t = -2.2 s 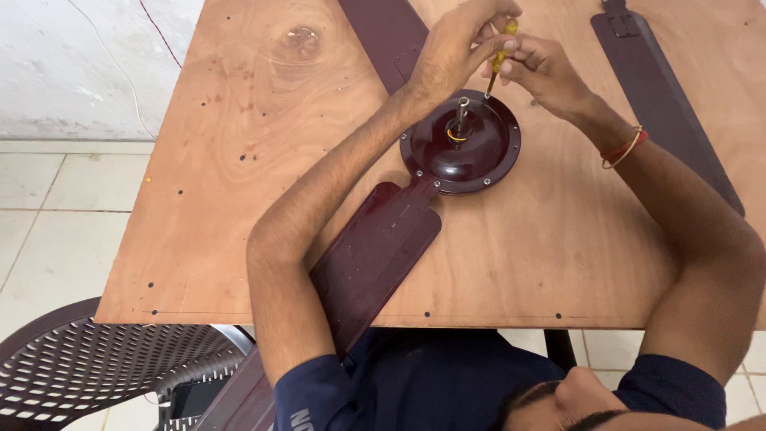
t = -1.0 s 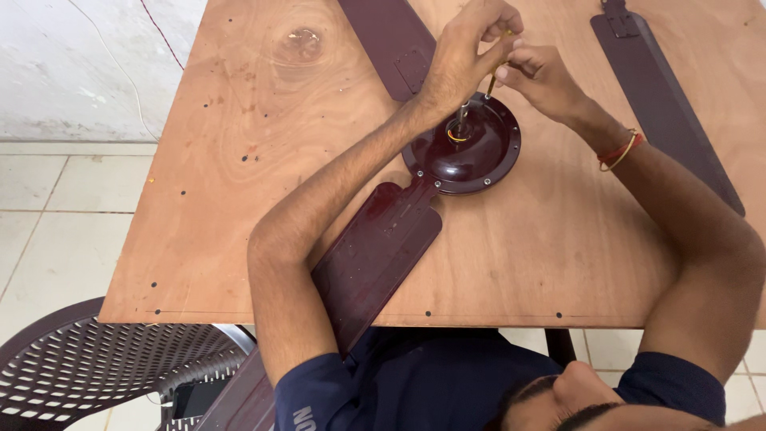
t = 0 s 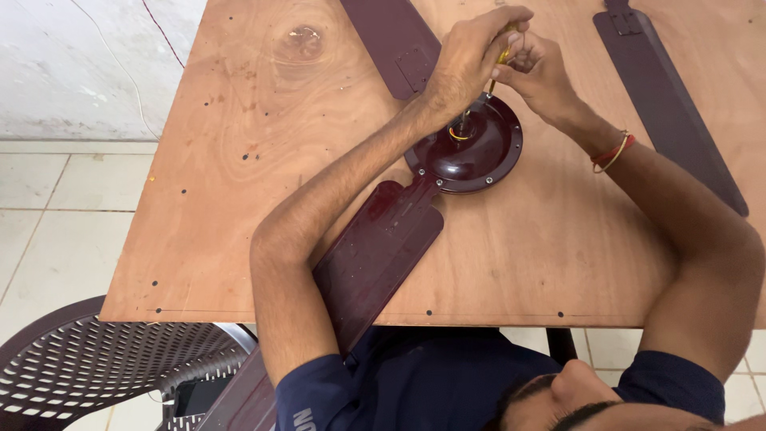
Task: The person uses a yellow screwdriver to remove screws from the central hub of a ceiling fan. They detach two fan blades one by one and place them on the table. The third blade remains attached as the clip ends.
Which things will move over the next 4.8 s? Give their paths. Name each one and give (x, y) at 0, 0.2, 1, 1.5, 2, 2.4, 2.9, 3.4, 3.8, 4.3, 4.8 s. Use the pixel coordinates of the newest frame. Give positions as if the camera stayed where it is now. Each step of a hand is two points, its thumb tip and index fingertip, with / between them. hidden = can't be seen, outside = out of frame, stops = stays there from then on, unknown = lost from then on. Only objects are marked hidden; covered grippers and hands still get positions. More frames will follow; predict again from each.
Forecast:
yellow screwdriver: (502, 59) (500, 62) (499, 69) (500, 67) (502, 63) (504, 63) (452, 28) (428, 49) (428, 48) (423, 55) (426, 55)
left hand: (511, 31)/(523, 13) (515, 27)/(524, 11) (517, 39)/(520, 26) (515, 37)/(531, 22) (521, 39)/(515, 27) (522, 43)/(516, 23) (459, 10)/outside (436, 36)/(427, 20) (441, 40)/(427, 22) (422, 50)/(430, 40) (422, 54)/(430, 42)
right hand: (492, 70)/(496, 60) (495, 68)/(492, 48) (495, 71)/(495, 67) (492, 69)/(499, 60) (497, 67)/(499, 55) (498, 63)/(504, 55) (447, 41)/(439, 37) (424, 62)/(421, 62) (421, 65)/(421, 65) (419, 71)/(422, 67) (420, 68)/(424, 71)

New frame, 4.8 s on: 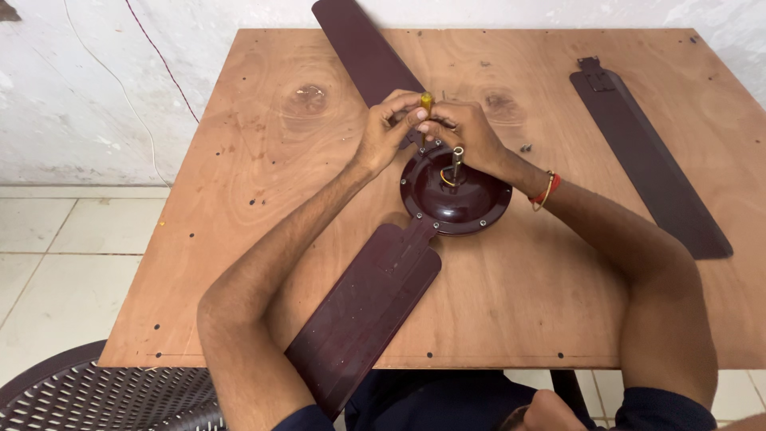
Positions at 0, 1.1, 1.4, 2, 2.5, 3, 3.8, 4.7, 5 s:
yellow screwdriver: (426, 114) (417, 132) (407, 151) (421, 125) (425, 113) stops
left hand: (423, 113)/(429, 102) (367, 84)/(412, 100) (349, 82)/(395, 95) (351, 85)/(391, 97) (347, 81)/(419, 86) (420, 102)/(429, 91) (420, 102)/(417, 92) (421, 104)/(427, 93) (423, 105)/(426, 97)
right hand: (420, 126)/(424, 128) (413, 143)/(410, 133) (413, 159)/(397, 145) (418, 133)/(414, 128) (422, 121)/(419, 114) (419, 125)/(420, 123) (418, 130)/(420, 128) (420, 129)/(416, 120) (415, 133)/(418, 122)

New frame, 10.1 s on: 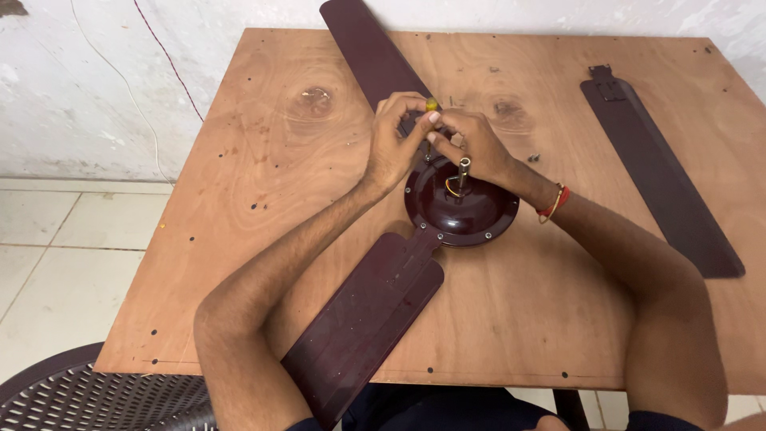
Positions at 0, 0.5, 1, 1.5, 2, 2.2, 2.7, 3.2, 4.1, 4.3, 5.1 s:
yellow screwdriver: (431, 121) (433, 122) (424, 121) (430, 120) (428, 119) (429, 118) (429, 122) (434, 121) (435, 121) (435, 122) (455, 106)
left hand: (435, 117)/(430, 110) (436, 118)/(435, 108) (440, 120)/(419, 116) (434, 119)/(427, 112) (436, 119)/(437, 108) (432, 116)/(436, 105) (444, 127)/(425, 120) (437, 124)/(434, 116) (438, 121)/(436, 109) (443, 127)/(431, 115) (419, 159)/(427, 152)
right hand: (428, 137)/(427, 129) (428, 138)/(424, 129) (428, 141)/(438, 130) (430, 134)/(432, 129) (429, 136)/(428, 131) (428, 136)/(430, 131) (427, 142)/(433, 128) (426, 142)/(428, 125) (431, 136)/(427, 127) (430, 143)/(433, 129) (448, 119)/(443, 111)

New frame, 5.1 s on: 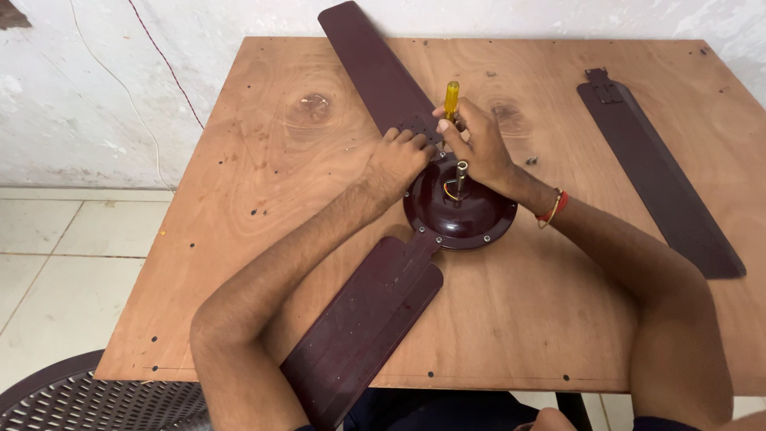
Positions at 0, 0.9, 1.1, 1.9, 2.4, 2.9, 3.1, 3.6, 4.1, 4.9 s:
yellow screwdriver: (450, 110) (457, 129) (474, 117) (547, 124) (533, 133) (526, 130) (500, 188) (489, 207) (494, 202) (498, 201)
small metal screw: hidden (433, 124) (450, 129) (505, 146) (529, 153) stops
left hand: (416, 163)/(424, 156) (432, 121)/(440, 133) (440, 130)/(447, 129) (469, 187)/(475, 169) (469, 186)/(476, 168) stops
right hand: (444, 122)/(438, 115) (433, 128)/(433, 118) (452, 109)/(454, 106) (541, 136)/(537, 133) (529, 146)/(536, 142) (516, 135)/(510, 134) (493, 202)/(485, 181) (484, 224)/(480, 204) (489, 220)/(482, 199) (494, 212)/(487, 199)

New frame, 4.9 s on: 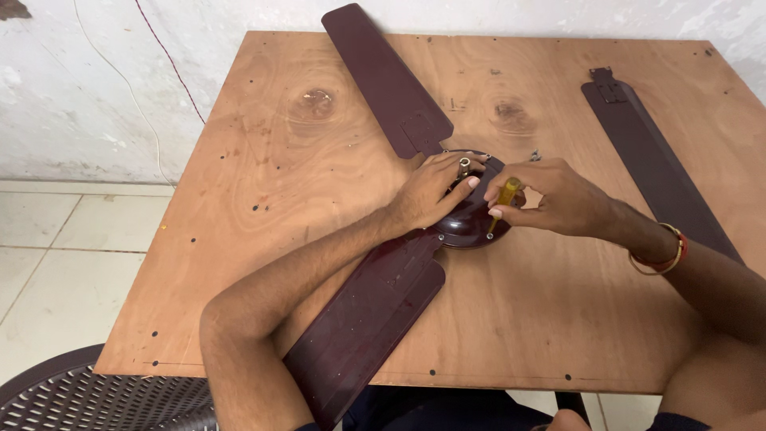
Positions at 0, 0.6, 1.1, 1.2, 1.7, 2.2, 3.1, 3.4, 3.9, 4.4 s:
yellow screwdriver: (503, 201) (499, 202) (461, 202) (459, 203) (451, 205) (451, 206) (445, 209) (443, 208) (447, 209) (451, 206)
left hand: (474, 181)/(479, 169) (473, 179)/(478, 169) (469, 183)/(481, 160) (470, 182)/(481, 157) (445, 143)/(471, 134) (459, 215)/(478, 194) (469, 197)/(444, 171) (467, 197)/(426, 180) (465, 206)/(444, 176) (452, 196)/(451, 178)
right hand: (498, 213)/(491, 199) (495, 216)/(490, 199) (460, 213)/(448, 179) (458, 214)/(444, 175) (451, 215)/(435, 187) (450, 215)/(442, 204) (449, 212)/(435, 203) (447, 208)/(438, 204) (447, 226)/(438, 208) (450, 214)/(433, 208)

